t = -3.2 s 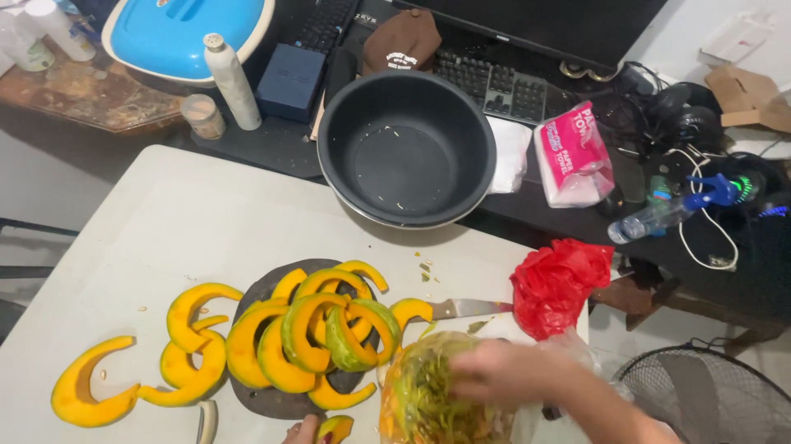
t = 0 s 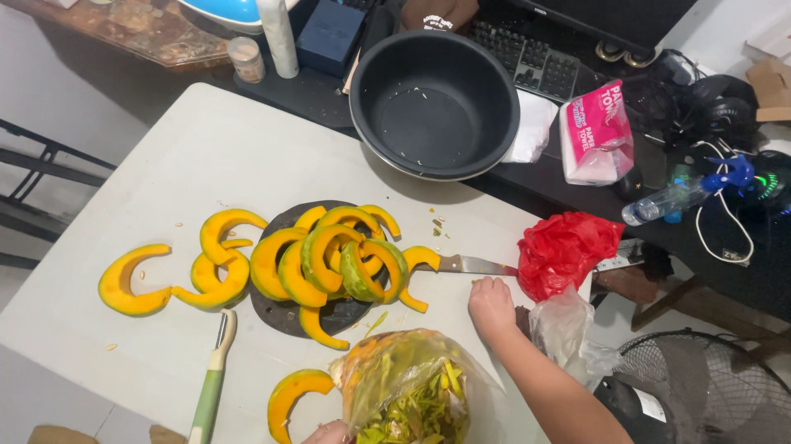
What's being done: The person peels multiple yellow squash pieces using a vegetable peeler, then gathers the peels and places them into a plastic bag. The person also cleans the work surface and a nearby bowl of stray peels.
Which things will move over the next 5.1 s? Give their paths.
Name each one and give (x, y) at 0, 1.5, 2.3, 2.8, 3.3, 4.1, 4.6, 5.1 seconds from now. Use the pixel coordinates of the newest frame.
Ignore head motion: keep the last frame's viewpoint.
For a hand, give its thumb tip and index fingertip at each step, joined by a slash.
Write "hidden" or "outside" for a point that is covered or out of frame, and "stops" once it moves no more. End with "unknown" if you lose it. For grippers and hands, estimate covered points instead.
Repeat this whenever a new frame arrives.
clear plastic bag of squash peels: (414, 392) (410, 393) (411, 418) (413, 423) (415, 421) (416, 408) (410, 402) (408, 393)
left hand: (346, 436)/(349, 437) (365, 409)/(367, 408) (358, 418)/(359, 419) (362, 409)/(360, 414) (364, 403)/(361, 410) (357, 415)/(355, 421) (357, 412)/(355, 418) (355, 409)/(355, 412)
right hand: (479, 292)/(483, 291) (382, 327)/(375, 319) (384, 322)/(385, 312) (391, 330)/(372, 323) (392, 317)/(393, 312) (393, 321)/(365, 310) (399, 316)/(378, 309) (394, 318)/(381, 311)

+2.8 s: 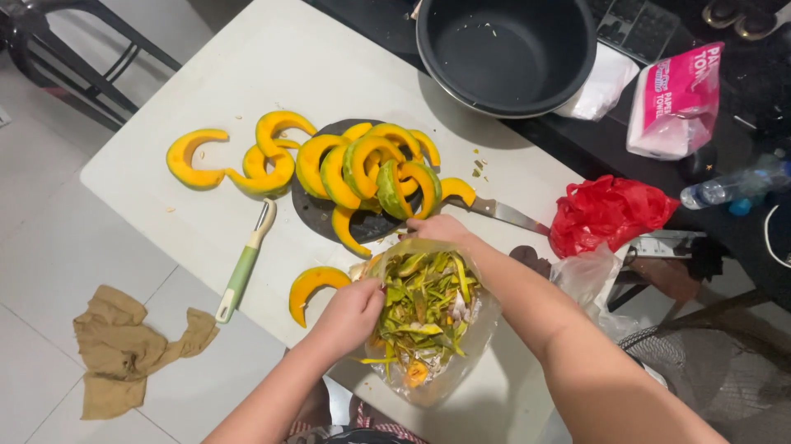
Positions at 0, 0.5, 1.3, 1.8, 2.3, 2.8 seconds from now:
clear plastic bag of squash peels: (423, 314) (424, 314) (428, 304) (423, 299) stops
right hand: (418, 250)/(402, 241) (421, 241)/(422, 238) (421, 244)/(397, 229) (427, 242)/(409, 232) (423, 241)/(412, 232) (426, 243)/(422, 237)

